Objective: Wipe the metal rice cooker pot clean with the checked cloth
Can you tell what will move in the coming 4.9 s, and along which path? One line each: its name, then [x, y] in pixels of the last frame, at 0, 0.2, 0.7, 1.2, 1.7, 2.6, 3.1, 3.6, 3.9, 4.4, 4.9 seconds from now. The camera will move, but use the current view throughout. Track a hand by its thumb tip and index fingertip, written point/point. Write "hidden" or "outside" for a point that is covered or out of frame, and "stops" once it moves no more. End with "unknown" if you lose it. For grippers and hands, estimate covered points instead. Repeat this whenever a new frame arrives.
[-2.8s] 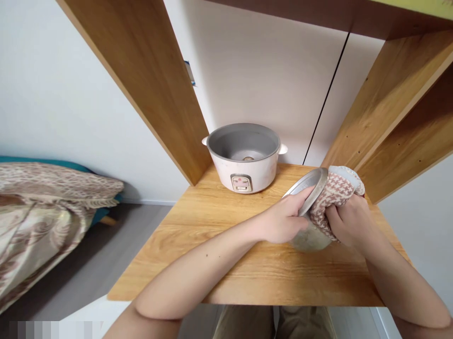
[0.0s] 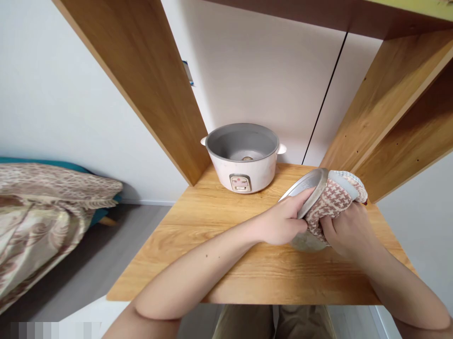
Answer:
metal inner pot: [307, 210] [310, 212] [312, 213] stops
left hand: [302, 227]/[334, 194] [304, 231]/[334, 199] [307, 232]/[324, 203] [307, 231]/[326, 207] [302, 229]/[322, 207] [305, 232]/[320, 221] [306, 232]/[318, 220] [305, 232]/[317, 220] [304, 232]/[316, 220] [304, 231]/[322, 218] [305, 231]/[320, 219]
right hand: [325, 212]/[328, 223] [328, 212]/[332, 224] [333, 201]/[334, 215] [333, 212]/[335, 225] [332, 211]/[335, 222] [331, 210]/[334, 223] [331, 207]/[335, 222] [330, 208]/[334, 221] [330, 210]/[334, 221] [330, 209]/[335, 223] [331, 211]/[336, 224]

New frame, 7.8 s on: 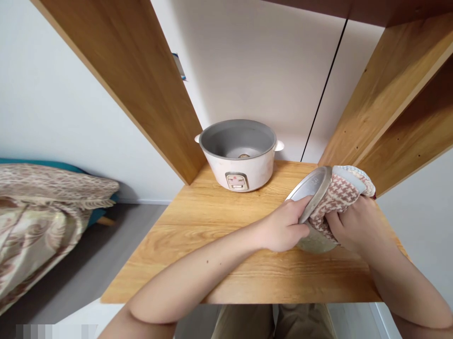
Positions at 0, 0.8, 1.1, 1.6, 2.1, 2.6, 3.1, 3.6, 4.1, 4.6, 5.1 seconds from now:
checked cloth: [340, 193] [337, 195] [338, 193] [338, 195] [335, 202] [342, 198] [338, 196] [337, 192] [335, 195] [336, 194] [336, 198]
left hand: [303, 230]/[317, 219] [302, 228]/[316, 216] [302, 228]/[316, 216] [303, 229]/[319, 214] [311, 235]/[326, 199] [307, 237]/[326, 212] [303, 236]/[329, 209] [306, 231]/[330, 211] [306, 232]/[327, 215] [305, 231]/[328, 214] [306, 232]/[324, 218]
right hand: [330, 207]/[334, 219] [325, 208]/[330, 219] [327, 206]/[331, 219] [328, 209]/[333, 222] [324, 215]/[328, 225] [333, 210]/[333, 221] [328, 209]/[330, 221] [328, 204]/[332, 219] [326, 208]/[331, 221] [327, 208]/[332, 223] [325, 211]/[331, 224]

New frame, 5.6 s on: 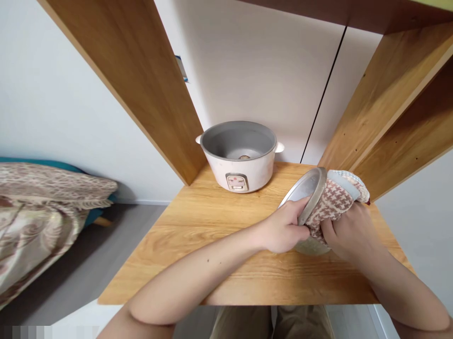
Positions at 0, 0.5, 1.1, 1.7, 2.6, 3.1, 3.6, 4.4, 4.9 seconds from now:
right hand: [324, 213]/[329, 225] [326, 213]/[333, 227] [328, 209]/[333, 224] [330, 205]/[335, 222] [334, 200]/[336, 216] [334, 209]/[336, 226] [333, 214]/[336, 228] [332, 208]/[336, 224] [328, 213]/[332, 226]

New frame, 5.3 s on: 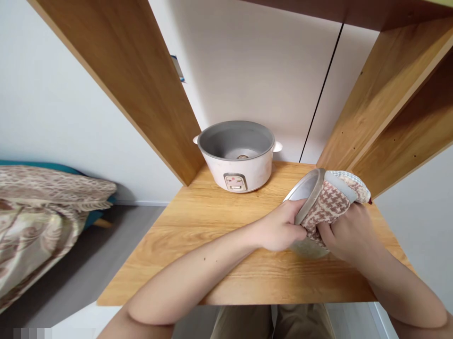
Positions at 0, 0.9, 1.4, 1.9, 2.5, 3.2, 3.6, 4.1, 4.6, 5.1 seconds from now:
checked cloth: [333, 202] [336, 199] [335, 198] [336, 202] [340, 197] [340, 195] [337, 203] [338, 195] stops
right hand: [321, 214]/[328, 227] [326, 211]/[331, 226] [324, 211]/[329, 225] [324, 215]/[328, 227] [331, 212]/[336, 227] [333, 207]/[336, 222] [325, 216]/[330, 230] [329, 205]/[334, 221] [331, 198]/[334, 212] [332, 207]/[337, 224]

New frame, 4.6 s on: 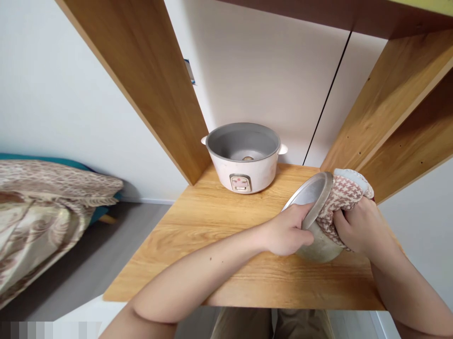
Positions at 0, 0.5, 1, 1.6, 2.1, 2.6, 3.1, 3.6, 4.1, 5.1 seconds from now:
right hand: [335, 202]/[338, 216] [337, 211]/[341, 228] [334, 209]/[339, 225] [335, 205]/[339, 221] [333, 204]/[336, 218] [329, 214]/[333, 228] [333, 203]/[336, 217] [335, 199]/[337, 213] [336, 204]/[340, 221] [335, 204]/[339, 221]

